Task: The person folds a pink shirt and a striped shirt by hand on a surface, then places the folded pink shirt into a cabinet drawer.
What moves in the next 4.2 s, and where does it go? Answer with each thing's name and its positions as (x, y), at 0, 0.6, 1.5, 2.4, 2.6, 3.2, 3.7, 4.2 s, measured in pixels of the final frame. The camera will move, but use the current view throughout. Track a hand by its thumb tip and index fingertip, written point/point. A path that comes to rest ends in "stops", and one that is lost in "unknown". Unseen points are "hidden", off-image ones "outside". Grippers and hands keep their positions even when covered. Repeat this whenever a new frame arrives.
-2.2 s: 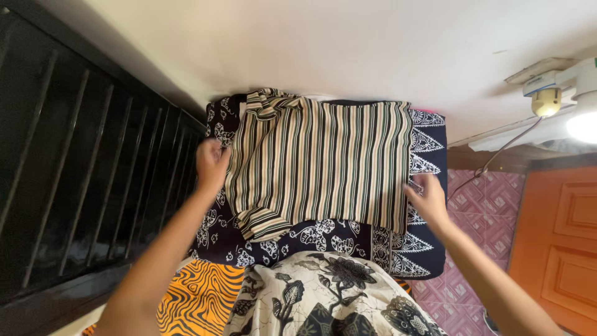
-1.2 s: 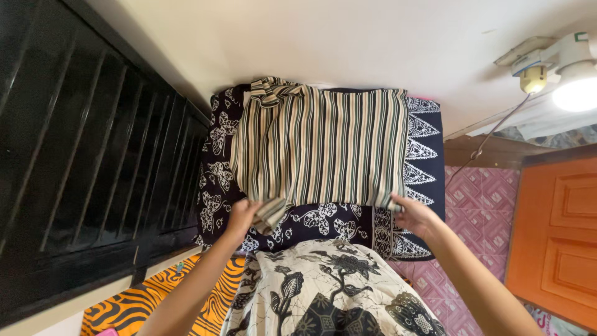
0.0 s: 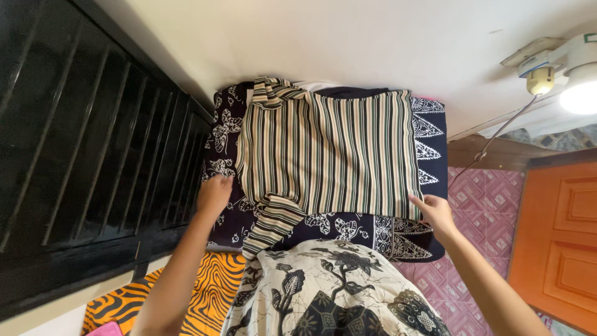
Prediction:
striped shirt: (324, 155) (318, 163) (315, 163) (318, 160) stops
left hand: (233, 177)/(227, 186) (229, 179)/(216, 178) (228, 95)/(231, 90) (252, 105)/(238, 93) (250, 101)/(239, 89) (244, 107)/(237, 97) (218, 118)/(214, 126) (250, 197)/(242, 209)
right hand: (413, 196)/(413, 202) (409, 214)/(411, 214) (396, 105)/(403, 97) (405, 92)/(412, 95) (405, 92)/(410, 96) (408, 88)/(407, 97) (423, 126)/(433, 109) (392, 214)/(412, 214)

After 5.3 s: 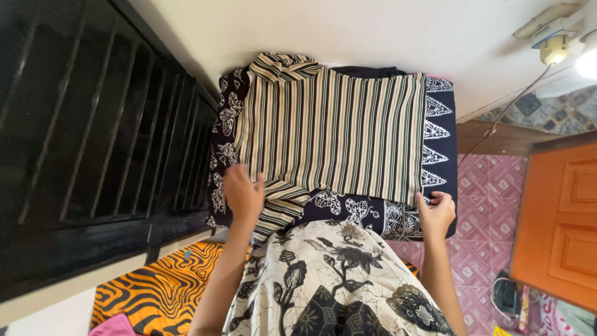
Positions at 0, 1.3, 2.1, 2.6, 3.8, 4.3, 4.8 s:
striped shirt: (328, 135) (350, 128) (343, 131) stops
left hand: (262, 173)/(245, 166) (291, 198)/(295, 183) (327, 157)/(313, 133) (289, 150)/(281, 133) (338, 141)/(340, 121) (275, 105)/(258, 86) (330, 109)/(331, 82)
right hand: (418, 192)/(435, 193) (443, 190)/(457, 182) (366, 164)/(375, 141) (421, 159)/(446, 146) (350, 144)/(355, 122) (406, 120)/(428, 101) (366, 112)/(374, 87)

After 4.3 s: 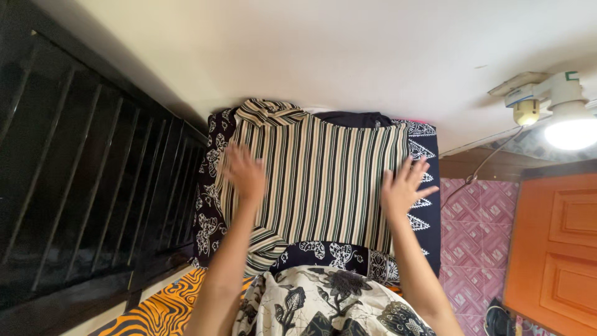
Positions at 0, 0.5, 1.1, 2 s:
left hand: (260, 158)/(243, 141) (314, 160)/(314, 135) (323, 165)/(313, 141) (338, 232)/(338, 211)
right hand: (387, 170)/(407, 153) (349, 163)/(355, 139) (360, 169)/(377, 151) (346, 228)/(351, 205)

